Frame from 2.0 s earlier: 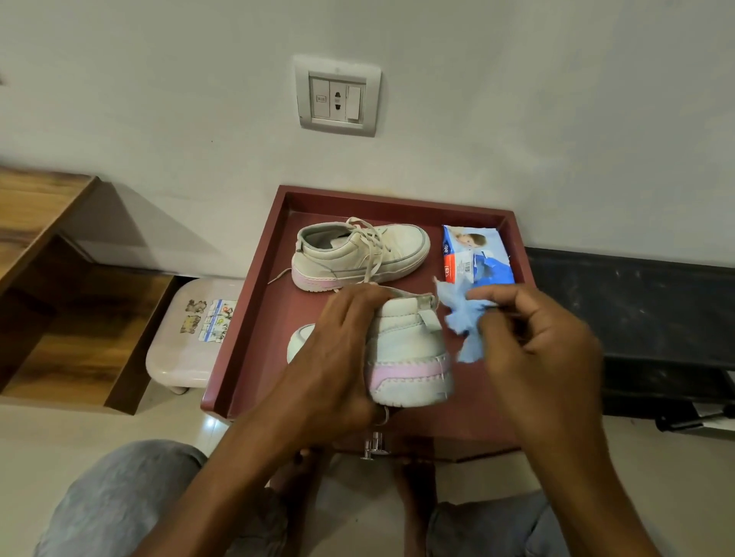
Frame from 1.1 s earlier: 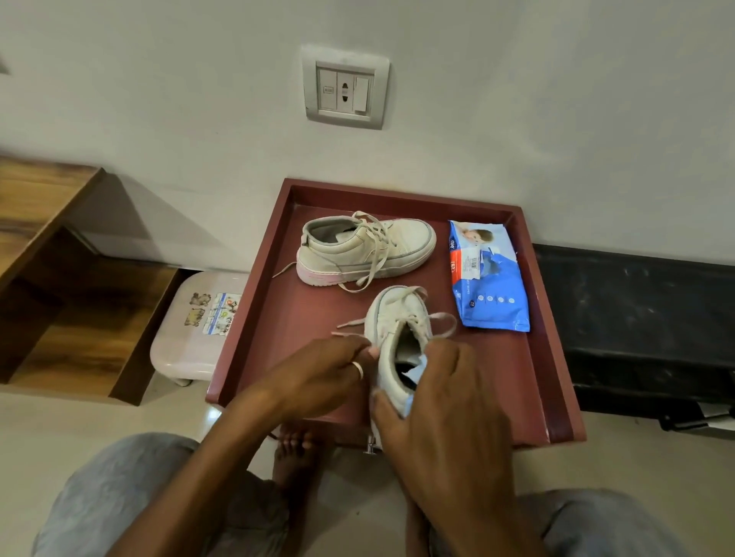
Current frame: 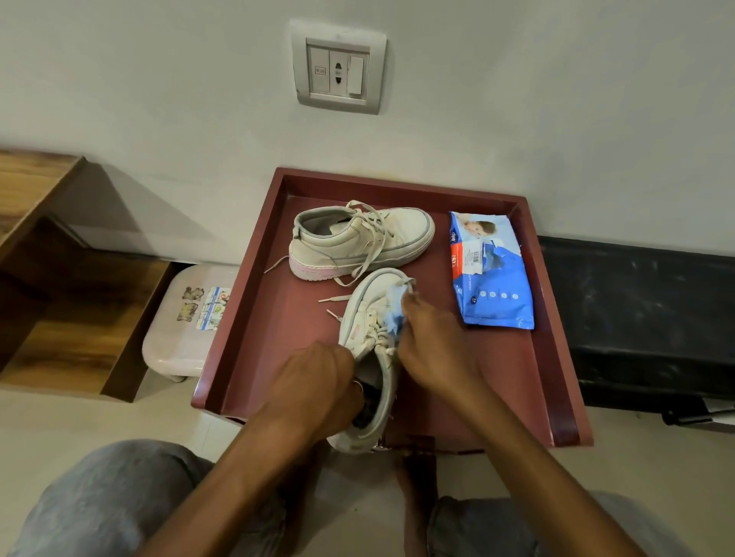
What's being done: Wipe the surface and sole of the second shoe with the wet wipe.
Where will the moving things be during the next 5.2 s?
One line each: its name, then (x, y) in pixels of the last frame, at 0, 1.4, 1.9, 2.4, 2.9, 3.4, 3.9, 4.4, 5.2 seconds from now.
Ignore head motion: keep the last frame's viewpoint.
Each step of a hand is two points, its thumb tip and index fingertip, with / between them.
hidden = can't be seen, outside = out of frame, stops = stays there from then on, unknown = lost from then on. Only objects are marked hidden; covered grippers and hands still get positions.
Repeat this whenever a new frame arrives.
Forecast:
white sneaker with pink heel: (371, 350) (384, 364) (393, 377) (386, 369) (391, 363) (387, 371) (386, 363) (388, 356) (391, 350)
light blue wet wipe: (396, 310) (397, 325) (313, 333) (370, 305) (432, 309) (395, 299) (419, 338) (409, 338) (395, 394)
left hand: (353, 376)/(342, 377) (359, 388)/(353, 375) (358, 377)/(354, 349) (358, 389)/(350, 388) (357, 383)/(354, 383) (352, 379)/(352, 373) (353, 376)/(358, 369) (358, 370)/(358, 372) (374, 383)/(375, 379)
right hand: (402, 324)/(397, 317) (402, 322)/(382, 325) (317, 330)/(303, 329) (386, 336)/(379, 337) (432, 298)/(443, 306) (402, 308)/(388, 311) (422, 331)/(409, 329) (421, 343)/(409, 339) (412, 392)/(412, 402)

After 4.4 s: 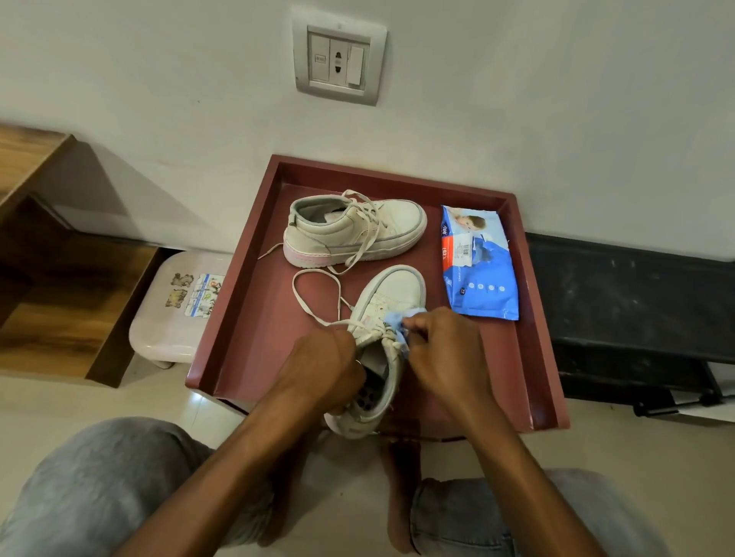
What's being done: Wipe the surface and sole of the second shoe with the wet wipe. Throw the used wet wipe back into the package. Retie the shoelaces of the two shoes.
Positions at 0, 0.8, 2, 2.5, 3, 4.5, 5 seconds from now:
white sneaker with pink heel: (379, 342) (383, 336) (383, 334) (387, 346) (389, 337) (434, 292) (372, 287)
white sneaker with pink heel: (353, 231) (353, 231) (353, 231) (353, 231) (353, 231) (358, 259) (375, 293)
light blue wet wipe: (400, 325) (386, 376) (386, 415) (503, 249) (476, 249) stops
left hand: (350, 355)/(350, 356) (366, 366)/(367, 363) (360, 418)/(357, 305) (396, 331)/(388, 296) (421, 357)/(409, 293) (351, 305)/(335, 281) unknown
right hand: (411, 330)/(400, 326) (402, 375)/(402, 385) (399, 412)/(378, 411) (522, 249)/(513, 230) (474, 257)/(474, 249) (425, 361)/(446, 354) unknown

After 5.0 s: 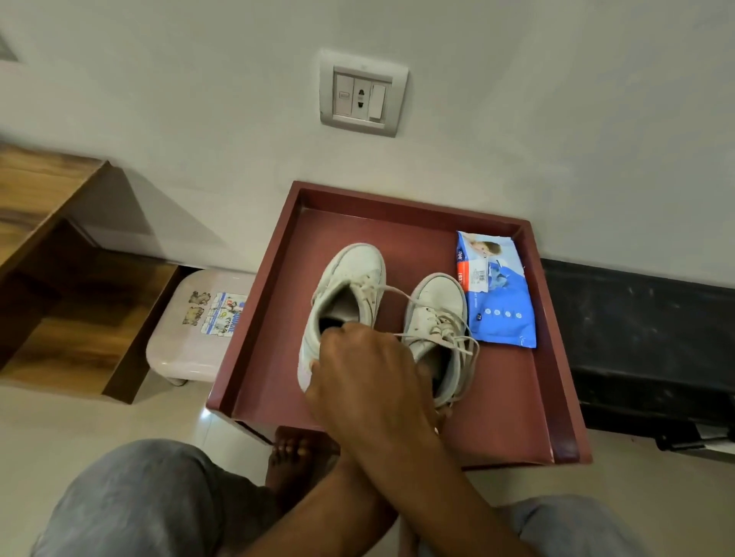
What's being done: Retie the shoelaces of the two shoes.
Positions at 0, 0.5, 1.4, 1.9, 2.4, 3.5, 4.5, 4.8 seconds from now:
white sneaker with pink heel: (395, 316) (349, 310) (334, 327) (333, 330) (337, 335) (347, 332) (342, 321) (345, 319)
white sneaker with pink heel: (395, 318) (422, 369) (410, 317) (430, 337) stops

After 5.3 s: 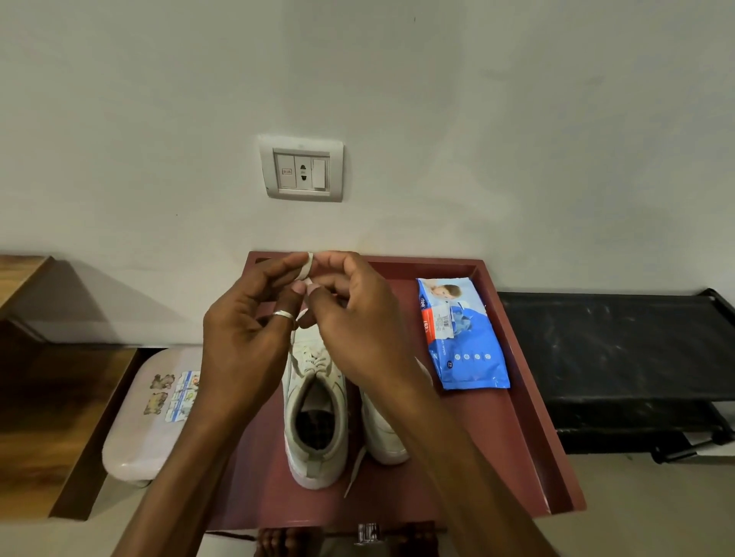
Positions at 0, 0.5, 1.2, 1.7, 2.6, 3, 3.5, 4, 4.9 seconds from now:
white sneaker with pink heel: (315, 396) (315, 398) (316, 399) (317, 394) (315, 391) (315, 392) (314, 391) (312, 382) (307, 381)
left hand: (298, 286)/(302, 252) (315, 305)/(313, 262) (292, 299)/(293, 277) (288, 309)/(305, 296) (260, 315)/(247, 339) (219, 353)/(206, 358) (199, 364)/(185, 372) (331, 404)/(310, 370) (296, 380)/(288, 369)
right hand: (314, 284)/(309, 258) (316, 278)/(313, 266) (303, 326)/(316, 352) (293, 315)/(311, 316) (387, 292)/(381, 290) (427, 309)/(417, 308) (435, 315)/(426, 312) (328, 353)/(330, 326) (315, 375)/(321, 338)

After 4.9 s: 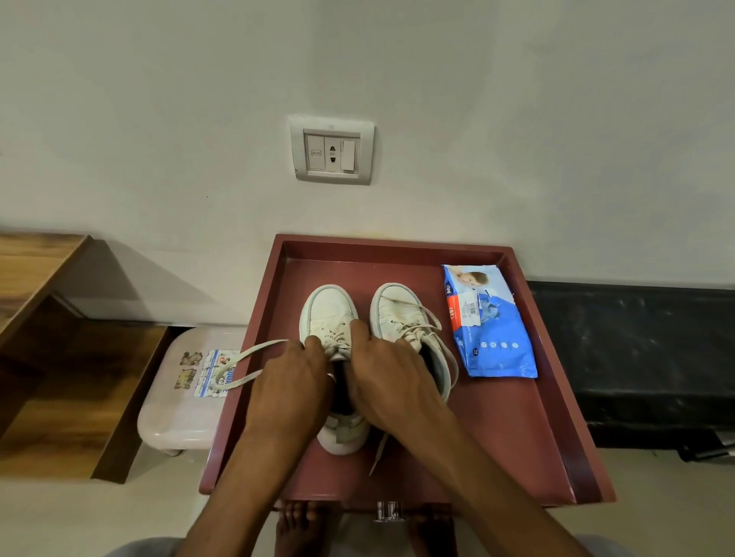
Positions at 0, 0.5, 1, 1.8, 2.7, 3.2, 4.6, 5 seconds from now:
left hand: (324, 361)/(316, 350) (327, 345)/(309, 364) (308, 352)/(313, 350) (320, 304)/(333, 318) (335, 316)/(338, 291) (334, 318)/(343, 302) (336, 326)/(321, 329) (337, 317)/(325, 320)
right hand: (344, 357)/(349, 320) (354, 339)/(356, 344) (368, 343)/(370, 347) (351, 303)/(346, 325) (343, 307)/(336, 293) (342, 315)/(332, 307) (344, 323)/(336, 314) (344, 335)/(341, 344)

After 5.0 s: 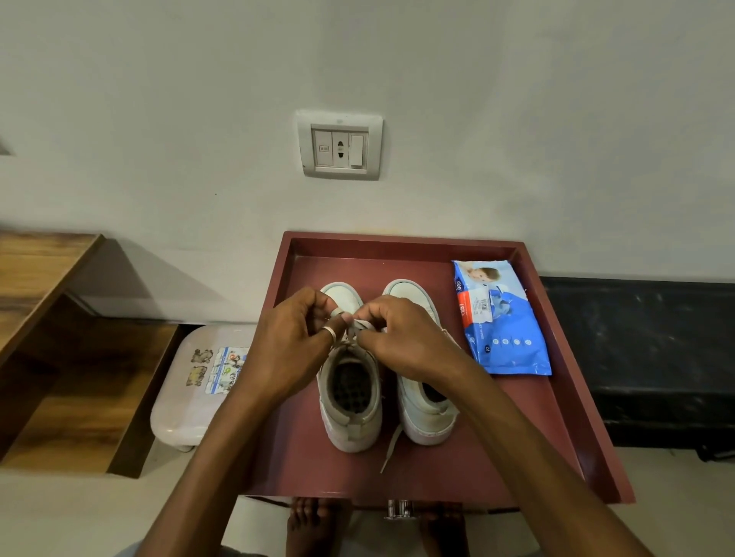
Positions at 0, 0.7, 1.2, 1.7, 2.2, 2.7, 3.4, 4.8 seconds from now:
white sneaker with pink heel: (348, 371) (347, 371) (346, 365) (346, 365) (344, 365) (344, 367) (339, 356) (308, 357)
white sneaker with pink heel: (421, 379) (421, 379) (421, 379) (421, 379) (421, 379) (421, 379) (421, 379) (445, 358)
left hand: (347, 314)/(335, 318) (336, 313)/(328, 320) (313, 309)/(305, 329) (300, 334)/(290, 346) (283, 337)/(274, 353) (293, 315)/(272, 320) (329, 379)/(341, 354) (427, 364)/(404, 340)
right hand: (353, 332)/(351, 341) (346, 323)/(347, 313) (381, 306)/(391, 318) (403, 320)/(407, 333) (410, 322)/(416, 333) (398, 299)/(414, 283) (347, 375)/(347, 321) (430, 337)/(457, 360)

